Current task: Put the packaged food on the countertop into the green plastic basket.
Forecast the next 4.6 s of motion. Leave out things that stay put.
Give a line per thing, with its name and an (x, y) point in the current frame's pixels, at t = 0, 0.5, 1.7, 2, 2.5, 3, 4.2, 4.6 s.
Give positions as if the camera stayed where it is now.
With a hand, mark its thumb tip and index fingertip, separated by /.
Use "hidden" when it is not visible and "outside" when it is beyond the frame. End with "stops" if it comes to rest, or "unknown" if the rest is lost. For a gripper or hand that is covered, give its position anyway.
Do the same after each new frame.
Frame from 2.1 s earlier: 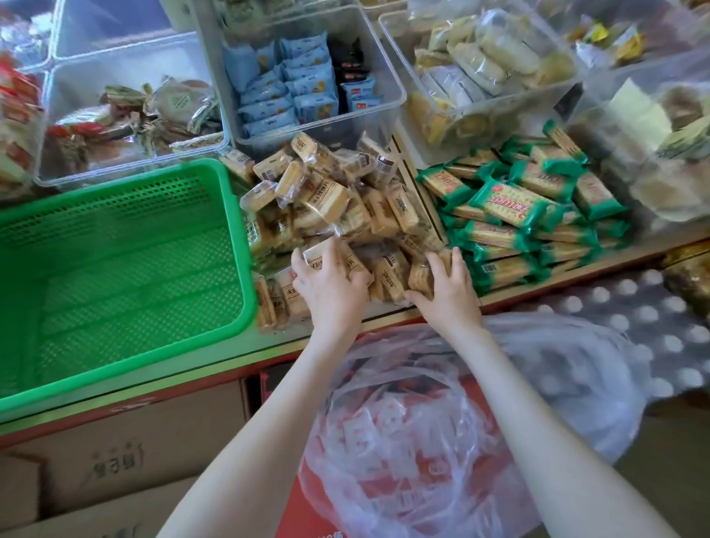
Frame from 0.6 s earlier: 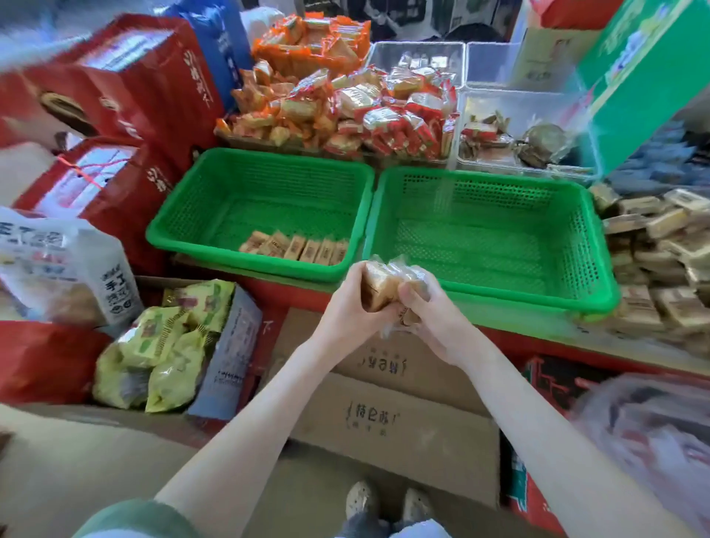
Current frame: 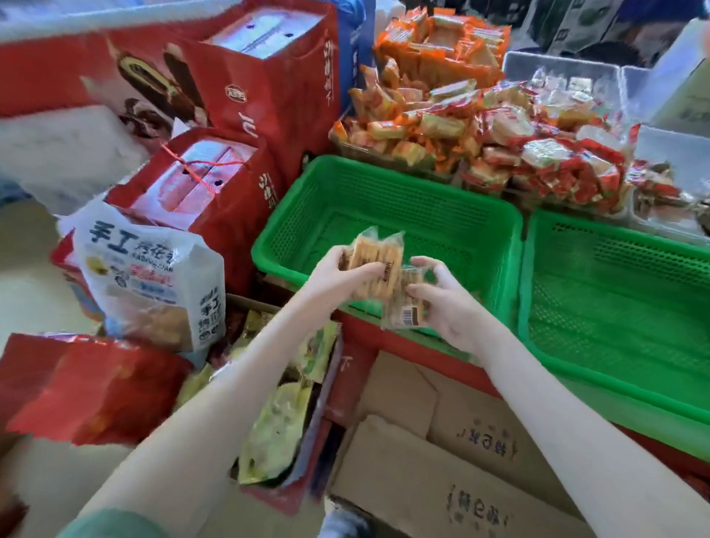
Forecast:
pair of clear-wrapped biscuit packs: (375, 264) (314, 230) (331, 251) (327, 253) (352, 268) (359, 268) stops
clear-wrapped biscuit pack: (408, 300) (342, 246) (360, 272) (358, 280) (368, 274) hidden (375, 281) (375, 281)
left hand: (389, 266)/(368, 259) (322, 231)/(307, 234) (341, 249)/(316, 246) (336, 251)/(316, 251) (360, 263)/(342, 264) (367, 285)/(357, 248) (633, 342)/(615, 293) outside
right hand: (406, 290)/(407, 268) (338, 239)/(354, 235) (371, 271)/(365, 250) (371, 275)/(346, 264) (384, 289)/(371, 276) (363, 287)/(364, 247) (650, 353)/(675, 321) outside

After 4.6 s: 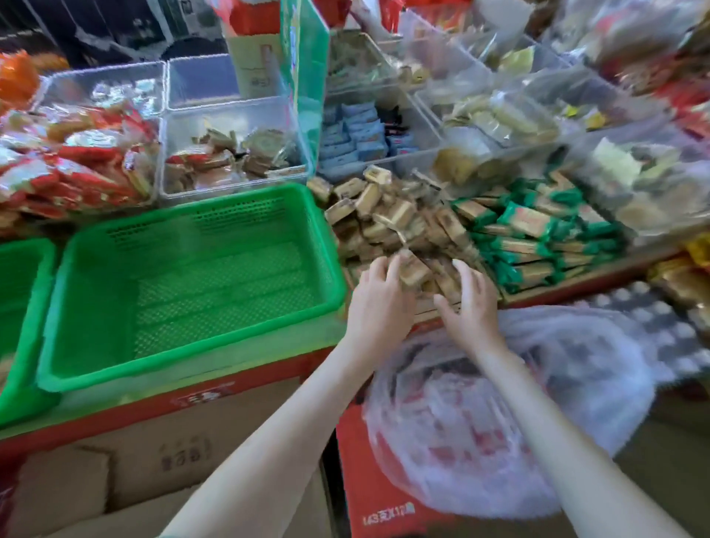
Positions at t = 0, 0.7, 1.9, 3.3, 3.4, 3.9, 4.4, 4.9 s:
clear-wrapped biscuit pack: hidden (382, 282) outside outside outside outside stops
clear-wrapped biscuit pack: (413, 270) (407, 258) outside outside stops
left hand: (406, 295)/(397, 257) (394, 291)/(373, 262) outside outside outside (179, 307)/(165, 275) (463, 289)/(442, 256) (431, 305)/(431, 269)
right hand: (437, 297)/(454, 267) (403, 279)/(410, 238) outside outside outside (204, 295)/(219, 260) (512, 292)/(527, 267) (442, 279)/(458, 262)

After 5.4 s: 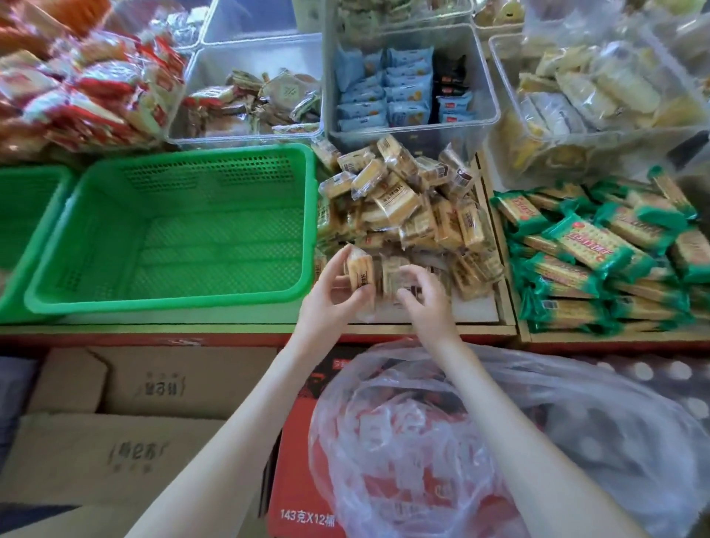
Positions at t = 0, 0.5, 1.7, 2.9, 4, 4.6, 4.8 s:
clear-wrapped biscuit pack: (361, 274) (318, 280) outside outside stops
clear-wrapped biscuit pack: hidden (418, 267) outside (35, 236) hidden hidden hidden
left hand: (370, 287)/(353, 243) (312, 287)/(291, 249) outside outside (12, 244)/outside (417, 293)/(411, 261) (445, 295)/(420, 263)
right hand: (397, 287)/(395, 268) (389, 282)/(409, 246) outside outside/(8, 226) (27, 243)/(23, 216) (463, 306)/(493, 282) (471, 300)/(503, 271)

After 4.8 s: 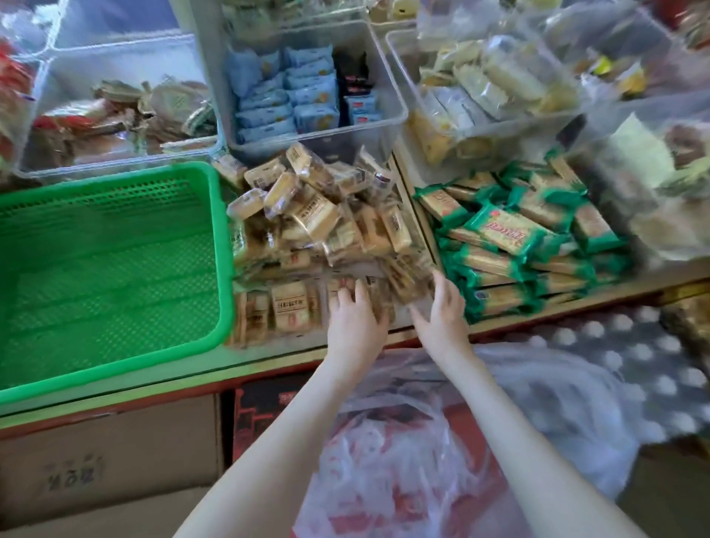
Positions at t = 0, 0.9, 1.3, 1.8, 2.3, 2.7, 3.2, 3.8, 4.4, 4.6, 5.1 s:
clear-wrapped biscuit pack: (372, 294) (365, 327) (223, 358) outside outside outside outside outside outside stops
clear-wrapped biscuit pack: (413, 277) (408, 322) (258, 346) outside outside outside outside outside outside stops
left hand: (384, 304)/(353, 274) (375, 343)/(362, 299) (230, 387)/(207, 330) outside outside outside outside outside (149, 328)/(152, 283) (344, 328)/(338, 282) (409, 316)/(406, 265)
right hand: (409, 303)/(435, 269) (406, 339)/(412, 300) (251, 366)/(258, 305) outside outside outside outside outside (214, 309)/(236, 269) (411, 316)/(432, 276) (458, 270)/(437, 230)

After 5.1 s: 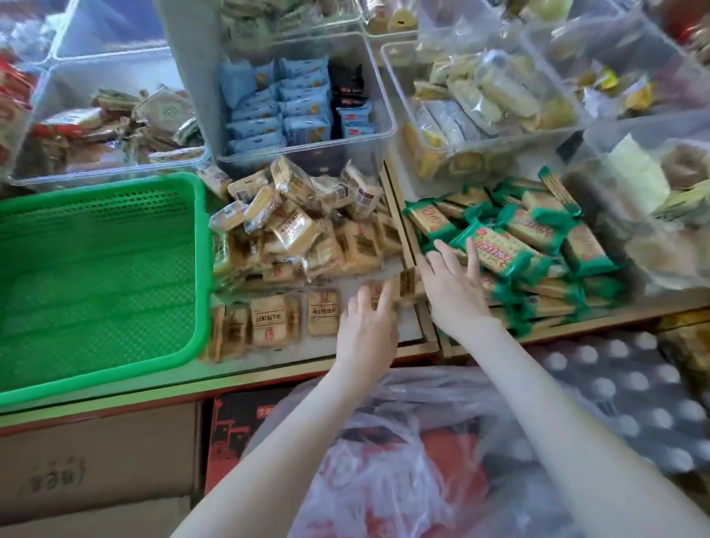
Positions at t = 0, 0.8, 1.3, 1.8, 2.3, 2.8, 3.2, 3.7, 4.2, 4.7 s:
clear-wrapped biscuit pack: (377, 294) (306, 327) (136, 389) outside outside outside outside outside outside hidden
clear-wrapped biscuit pack: (412, 284) (373, 293) (115, 408) outside outside outside outside outside outside hidden
left hand: (388, 334)/(387, 282) (317, 347)/(284, 315) (146, 420)/(121, 393) outside outside outside outside outside (63, 511)/(94, 429) (285, 343)/(271, 302)
right hand: (441, 288)/(421, 246) (371, 328)/(361, 288) (176, 410)/(161, 352) outside outside outside outside outside (145, 478)/(189, 418) (335, 350)/(345, 304)

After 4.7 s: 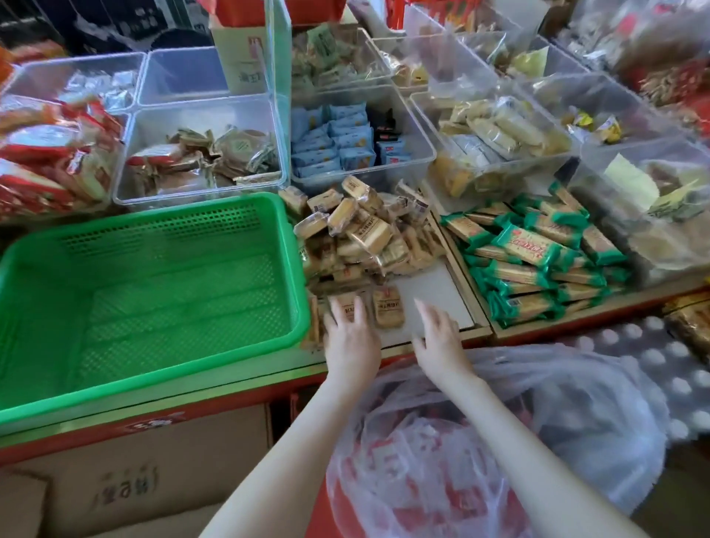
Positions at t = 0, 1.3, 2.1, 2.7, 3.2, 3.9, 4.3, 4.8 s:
pair of clear-wrapped biscuit packs: (345, 307) (347, 379) outside outside outside outside outside outside
clear-wrapped biscuit pack: (387, 306) (414, 386) outside outside outside outside outside outside
left hand: (370, 328)/(353, 295) (356, 420)/(369, 366) outside outside outside outside outside outside
right hand: (414, 332)/(418, 292) (392, 416)/(425, 367) outside outside outside outside outside outside

